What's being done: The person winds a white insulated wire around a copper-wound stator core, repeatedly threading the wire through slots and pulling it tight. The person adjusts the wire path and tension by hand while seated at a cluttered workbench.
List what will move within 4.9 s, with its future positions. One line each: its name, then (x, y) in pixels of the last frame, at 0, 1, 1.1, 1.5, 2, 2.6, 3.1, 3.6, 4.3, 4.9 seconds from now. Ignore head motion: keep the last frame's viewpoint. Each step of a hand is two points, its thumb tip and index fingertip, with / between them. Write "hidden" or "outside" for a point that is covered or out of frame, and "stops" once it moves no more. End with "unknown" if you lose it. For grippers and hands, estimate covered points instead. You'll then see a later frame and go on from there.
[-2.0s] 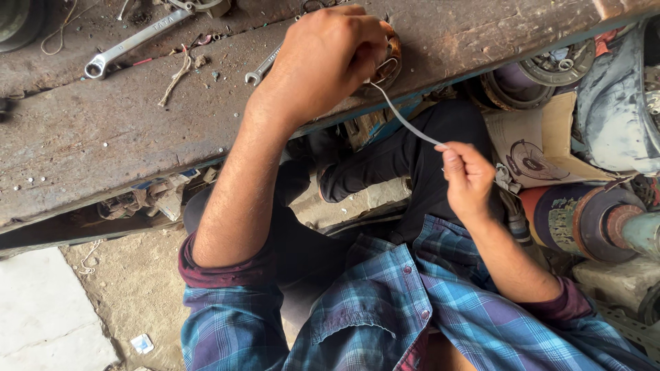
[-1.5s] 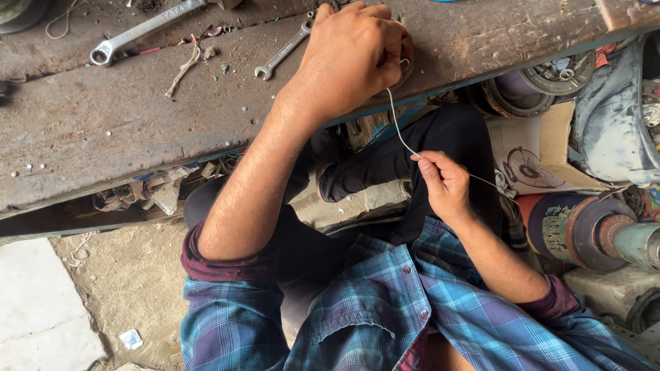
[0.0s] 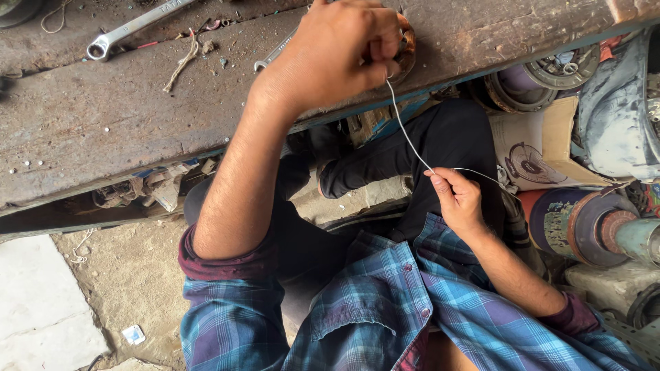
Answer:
white insulated wire: (410, 144) (424, 141) (425, 137) (425, 140) (426, 139) (421, 140) (427, 136) (424, 135) (424, 142) (422, 129)
left hand: (386, 71)/(381, 56) (390, 83)/(386, 63) (390, 82)/(389, 66) (379, 62)/(383, 52) (389, 87)/(380, 78) (377, 83)/(380, 67) (393, 82)/(386, 67) (389, 80)/(386, 71) (389, 75)/(381, 65) (376, 85)/(386, 63)
right hand: (433, 176)/(428, 170) (446, 172)/(442, 165) (446, 173)/(442, 167) (448, 176)/(442, 170) (445, 176)/(439, 171) (452, 168)/(447, 163) (445, 171)/(439, 166) (443, 172)/(437, 167) (480, 167)/(467, 162) (456, 152)/(449, 148)

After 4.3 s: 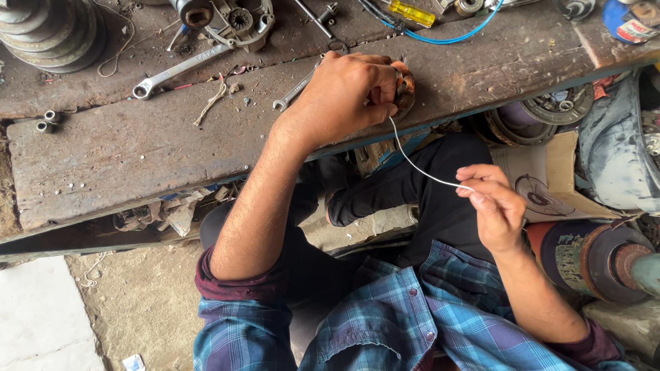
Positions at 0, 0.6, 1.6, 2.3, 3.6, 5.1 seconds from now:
white insulated wire: (421, 171) (418, 159) (398, 143) (403, 156) (414, 161) (420, 170)
left hand: (386, 111)/(379, 102) (375, 119)/(383, 101) (383, 113)/(382, 103) (382, 118)/(388, 98) (375, 122)/(383, 106) (381, 120)/(392, 94)
right hand: (472, 195)/(461, 190) (450, 181)/(444, 177) (393, 138)/(395, 116) (408, 151)/(412, 129) (450, 182)/(436, 183) (469, 212)/(479, 233)

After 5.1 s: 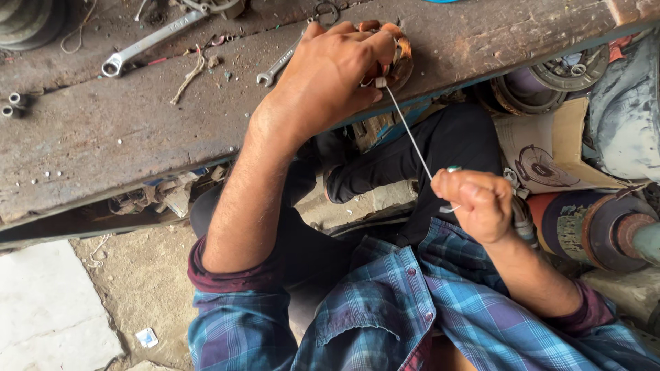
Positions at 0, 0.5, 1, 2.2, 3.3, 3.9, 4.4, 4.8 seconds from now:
white insulated wire: (415, 144) (425, 165) (470, 181) (449, 120) (380, 126) (379, 132) (446, 142) (384, 142)
left hand: (369, 91)/(380, 60) (391, 105)/(388, 80) (462, 203)/(451, 185) (451, 159)/(443, 119) (448, 165)/(450, 166) (457, 178)/(442, 145) (399, 116)/(394, 139) (459, 181)/(454, 169)
right hand: (467, 188)/(478, 210) (483, 177)/(469, 192) (548, 171)/(520, 191) (456, 175)/(443, 181) (456, 167)/(445, 176) (471, 178)/(471, 191) (504, 167)/(499, 171) (457, 172)/(453, 172)

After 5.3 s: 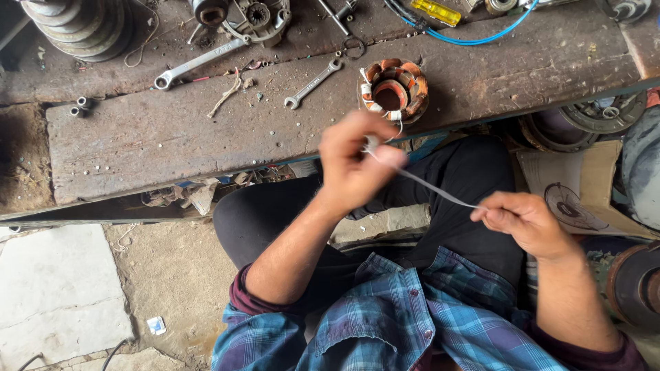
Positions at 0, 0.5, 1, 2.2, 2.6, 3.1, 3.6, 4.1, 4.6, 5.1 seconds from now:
white insulated wire: (428, 185) (434, 175) (469, 187) (463, 187) (463, 187) (463, 187) (463, 187) (507, 213) (432, 143) (404, 140)
left hand: (407, 153)/(401, 139) (411, 123)/(406, 107) (408, 118)/(406, 102) (399, 115)/(394, 102) (403, 117)/(396, 102) (402, 117)/(396, 103) (403, 115)/(397, 103) (407, 111)/(400, 99) (387, 114)/(380, 93) (392, 124)/(391, 103)
right hand: (489, 209)/(475, 212) (477, 178)/(470, 182) (624, 216)/(611, 230) outside (651, 78)/outside (644, 63)/(657, 65) (487, 163)/(494, 152) (418, 169)/(429, 153) (431, 152)/(423, 150) (429, 141)/(419, 156)

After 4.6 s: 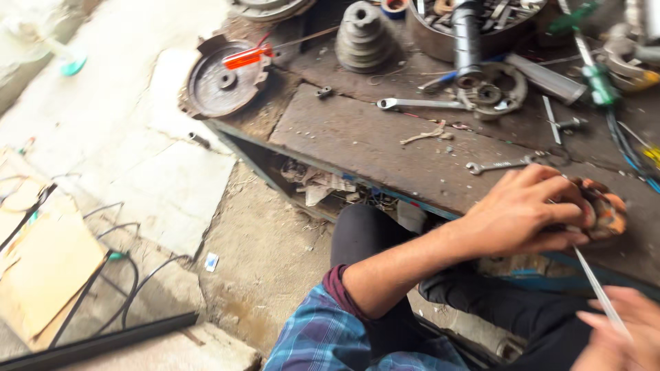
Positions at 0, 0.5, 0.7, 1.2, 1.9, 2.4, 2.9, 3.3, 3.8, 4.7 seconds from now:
white insulated wire: (600, 292) (565, 270) (566, 269) (569, 289) (556, 278) (621, 326) (612, 345) (620, 328) (595, 286) (643, 364)
left hand: (578, 242)/(582, 220) (581, 254)/(590, 235) (587, 257)/(593, 236) (588, 260)/(593, 244) (583, 258)/(595, 229) (629, 352)/(655, 317) (635, 359)/(628, 332) (629, 357)/(642, 315) (538, 206)/(526, 208) (645, 364)/(656, 309)
right hand: (593, 299)/(582, 292) (596, 288)/(574, 295) (610, 310)/(583, 324) (600, 322)/(578, 336) (573, 303)/(564, 322) outside/(642, 341) (621, 361)/(604, 364) (616, 349)/(602, 343) (656, 368)/(634, 360) outside

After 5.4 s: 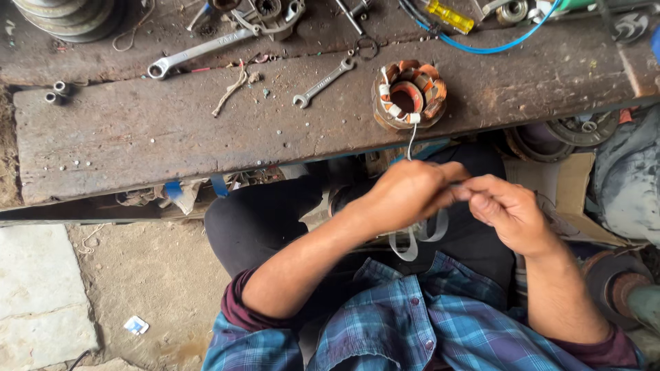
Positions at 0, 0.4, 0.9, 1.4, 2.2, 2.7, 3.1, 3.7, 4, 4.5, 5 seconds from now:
white insulated wire: (418, 235) (457, 158) (431, 237) (403, 147) (459, 133) (437, 129) (393, 131) (389, 197) (474, 214) (480, 204) (424, 187)
copper wire needle: hidden hidden hidden hidden hidden hidden hidden hidden (560, 162) (557, 122) (478, 98)
left hand: (467, 194)/(460, 180) (410, 134)/(404, 123) (461, 204)/(448, 197) (465, 202)/(446, 191) (422, 156)/(402, 167) (420, 149)/(407, 145) (416, 128)/(389, 85) (422, 134)/(408, 125) (426, 132)/(388, 58) (408, 137)/(388, 99) (395, 142)/(379, 93)
right hand: (477, 200)/(464, 201) (507, 187)/(489, 194) (476, 205)/(468, 218) (467, 180)/(466, 196) (541, 133)/(526, 135) (530, 97)/(535, 89) (477, 105)/(466, 100) (466, 100)/(466, 90) (504, 91)/(506, 80) (469, 83)/(476, 68) (427, 80)/(425, 77)

